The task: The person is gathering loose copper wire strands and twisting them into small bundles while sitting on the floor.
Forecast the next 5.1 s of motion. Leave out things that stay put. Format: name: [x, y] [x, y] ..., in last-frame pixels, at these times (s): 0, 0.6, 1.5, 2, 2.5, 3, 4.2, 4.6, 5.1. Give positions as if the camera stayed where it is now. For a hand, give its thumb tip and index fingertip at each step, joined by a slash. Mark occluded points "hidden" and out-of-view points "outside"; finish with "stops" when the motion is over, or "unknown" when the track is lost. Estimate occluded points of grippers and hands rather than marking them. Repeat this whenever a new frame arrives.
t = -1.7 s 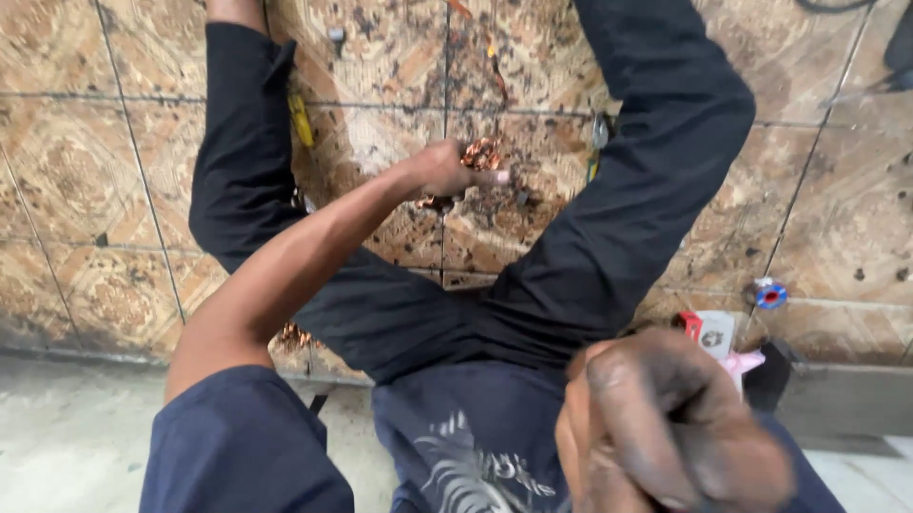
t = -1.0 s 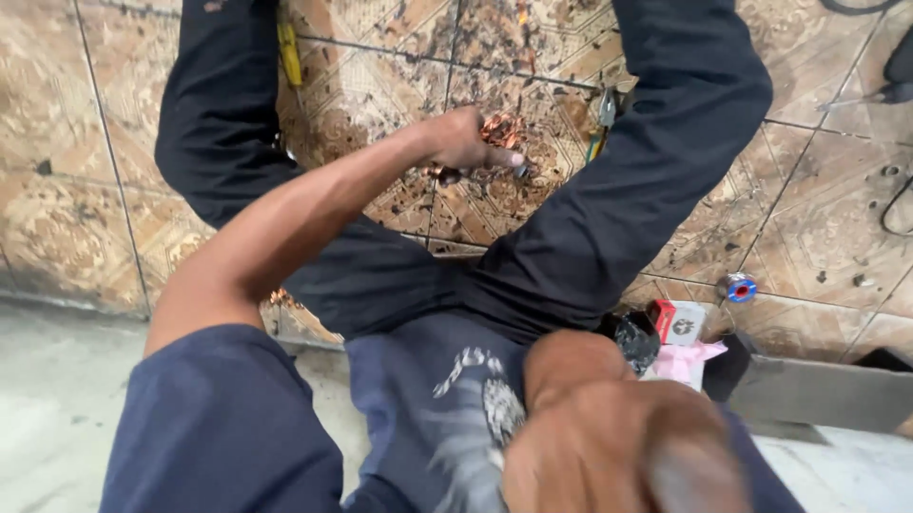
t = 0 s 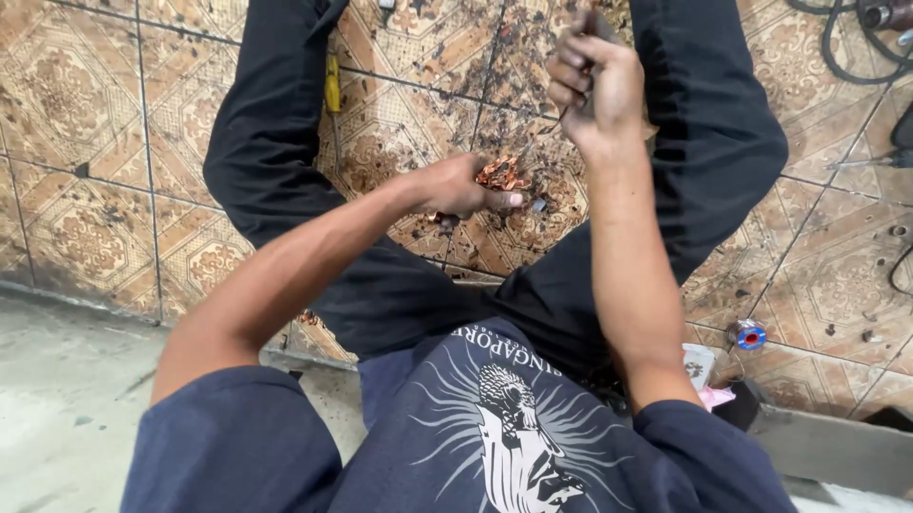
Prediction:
copper wire bundle: [488, 181] [436, 106] [379, 118] [436, 142] [429, 134] [358, 150] [455, 170] [451, 177] [436, 174]
copper wire strand: [582, 26] [487, 69] [433, 147] hidden hidden hidden hidden hidden hidden
copper wire strand: hidden hidden hidden hidden [447, 22] [447, 22] [472, 63] [493, 86] [476, 71]
left hand: [523, 205]/[491, 160] [463, 93]/[482, 108] [381, 79]/[400, 99] [451, 114]/[458, 129] [435, 110]/[452, 133] [351, 116]/[376, 143] [478, 147]/[466, 179] [468, 160]/[447, 170] [432, 135]/[450, 161]
right hand: [570, 46]/[576, 31] [567, 45]/[549, 48] [464, 138]/[451, 139] [506, 107]/[508, 99] [526, 81]/[524, 88] [459, 122]/[468, 100] [484, 111]/[488, 93] [501, 90]/[502, 79] [453, 106]/[459, 96]

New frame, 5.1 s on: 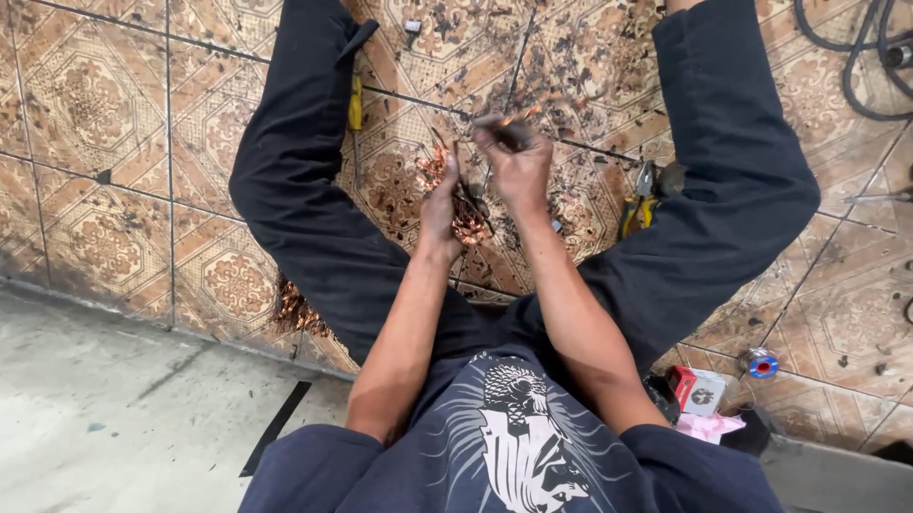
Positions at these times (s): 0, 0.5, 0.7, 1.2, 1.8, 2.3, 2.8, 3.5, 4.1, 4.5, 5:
copper wire bundle: [452, 195] [436, 172] [410, 150] [378, 135] [412, 120] [427, 134] [443, 142] [468, 146] [507, 172] [507, 177] [508, 214]
copper wire strand: [511, 120] [481, 158] hidden hidden hidden hidden hidden hidden hidden hidden hidden
left hand: [451, 157]/[467, 182] [435, 137]/[447, 140] [415, 122]/[421, 128] [382, 96]/[392, 110] [444, 99]/[427, 127] [424, 124]/[426, 112] [462, 149]/[452, 140] [496, 161]/[480, 152] [494, 211]/[485, 194] [517, 216]/[495, 188] [506, 255]/[486, 226]
right hand: [474, 131]/[479, 122] [441, 168]/[449, 149] [486, 124]/[483, 103] [505, 142]/[500, 139] [449, 183]/[440, 184] [476, 168]/[487, 164] [481, 174]/[487, 166] [525, 169]/[523, 155] [530, 162]/[535, 171] [529, 157]/[528, 163] [509, 176]/[512, 184]

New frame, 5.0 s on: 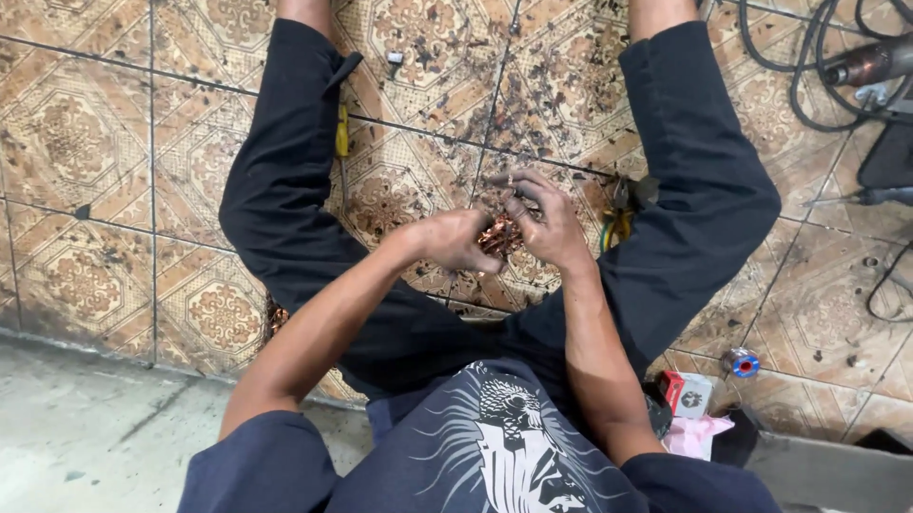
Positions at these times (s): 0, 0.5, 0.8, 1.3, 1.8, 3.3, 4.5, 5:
copper wire bundle: [499, 234] [495, 238] [495, 241] [492, 233] [475, 240] [503, 263] [496, 230] [478, 234]
left hand: [499, 273]/[478, 246] [492, 269]/[472, 249] [484, 273]/[473, 250] [482, 250]/[476, 239] [484, 267]/[472, 272] [485, 287]/[474, 286] [469, 172]/[478, 180] [454, 175]/[455, 203]
right hand: [499, 197]/[501, 205] [502, 198]/[511, 214] [502, 203]/[508, 219] [499, 193]/[505, 207] [475, 207]/[483, 212] [523, 279]/[528, 266] [507, 229]/[505, 209] [500, 216]/[534, 240]

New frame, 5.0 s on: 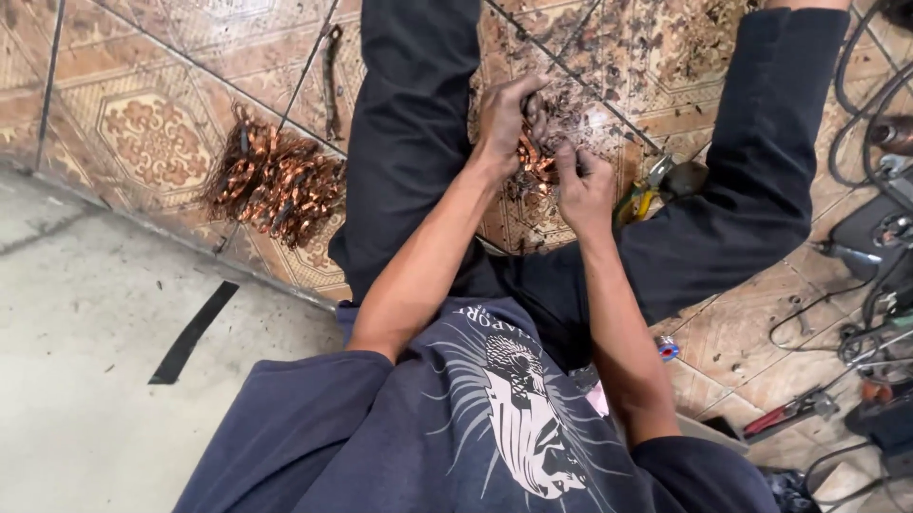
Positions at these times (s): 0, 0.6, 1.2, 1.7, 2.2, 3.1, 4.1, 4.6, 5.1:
copper wire bundle: [534, 157] [546, 160] [544, 170] [568, 137] [539, 137] [353, 51] [308, 61] [305, 64] [312, 84]
left hand: [545, 75]/[533, 111] [560, 85]/[544, 122] [567, 103]/[535, 134] [538, 59]/[605, 71] [541, 66]/[548, 112] [404, 68]/[372, 50] [332, 64]/[283, 48] [337, 87]/[292, 51] [329, 96]/[320, 75]
right hand: [561, 145]/[581, 185] [565, 138]/[550, 158] [556, 153]/[539, 147] [580, 162]/[576, 159] [546, 156]/[552, 154] [572, 156]/[583, 139] [547, 148]/[557, 132] stops

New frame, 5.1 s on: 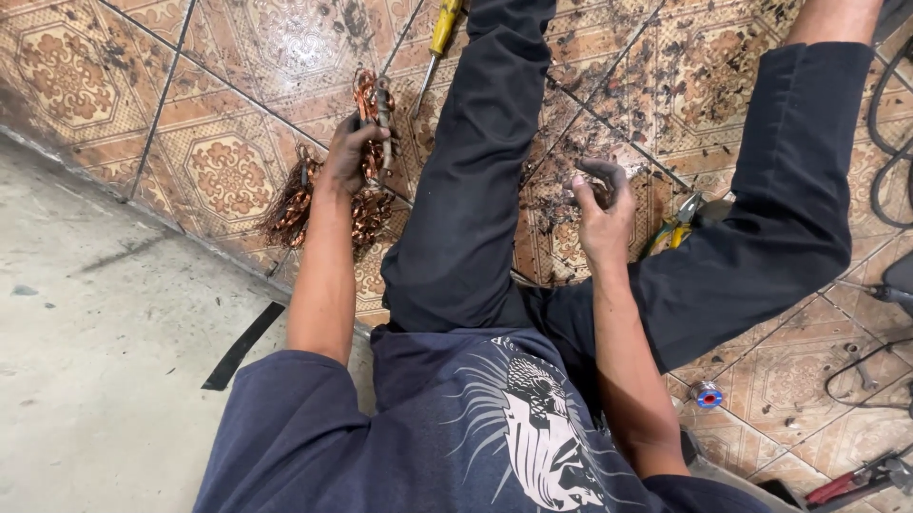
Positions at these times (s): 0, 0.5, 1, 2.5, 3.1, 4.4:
copper wire bundle: [368, 125] [389, 130] [389, 131] [384, 115] [376, 104] hidden
rusty metal wrench: [384, 131] [406, 136] [411, 150] hidden hidden hidden
left hand: [382, 135]/[375, 118] [403, 146]/[390, 121] [392, 117]/[375, 112] [395, 130]/[372, 107] [392, 115]/[361, 91] [587, 191]/[582, 172]
right hand: [579, 178]/[587, 162] [576, 179]/[584, 163] [572, 178]/[581, 161] [574, 179]/[583, 162] [611, 165]/[584, 174] [602, 140]/[596, 136]

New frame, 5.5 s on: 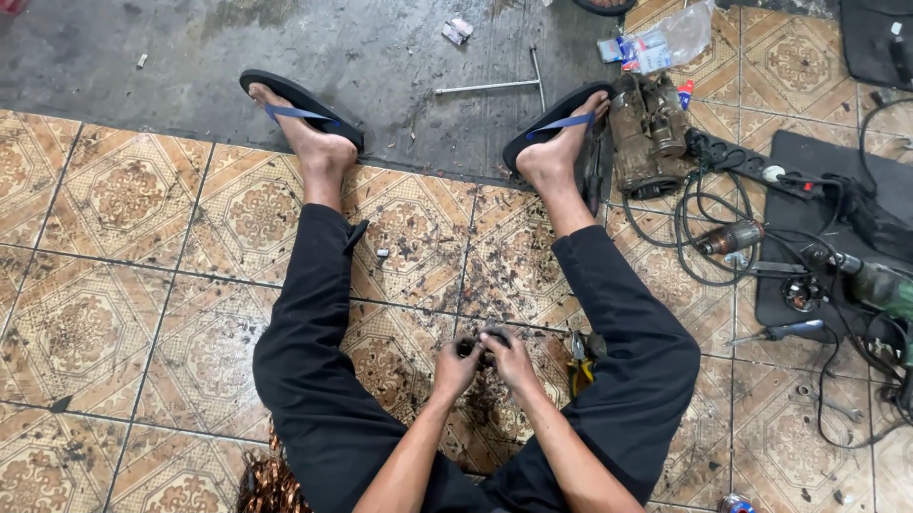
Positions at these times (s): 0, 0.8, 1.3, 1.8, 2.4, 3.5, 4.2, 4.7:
copper wire bundle: hidden hidden hidden [284, 400] [382, 354] [467, 340] [464, 350] [477, 348]
left hand: [485, 345]/[483, 345] [325, 329]/[323, 324] [289, 341]/[283, 338] [304, 402]/[270, 400] [399, 362]/[386, 349] [465, 334]/[445, 297] [449, 334]/[440, 306] [474, 340]/[468, 308]
right hand: [484, 334]/[482, 330] [517, 320]/[513, 314] [512, 332]/[513, 320] [501, 336]/[505, 330] [459, 383]/[446, 360] [477, 357]/[481, 349] [470, 359]/[466, 364] [460, 374]/[468, 353]

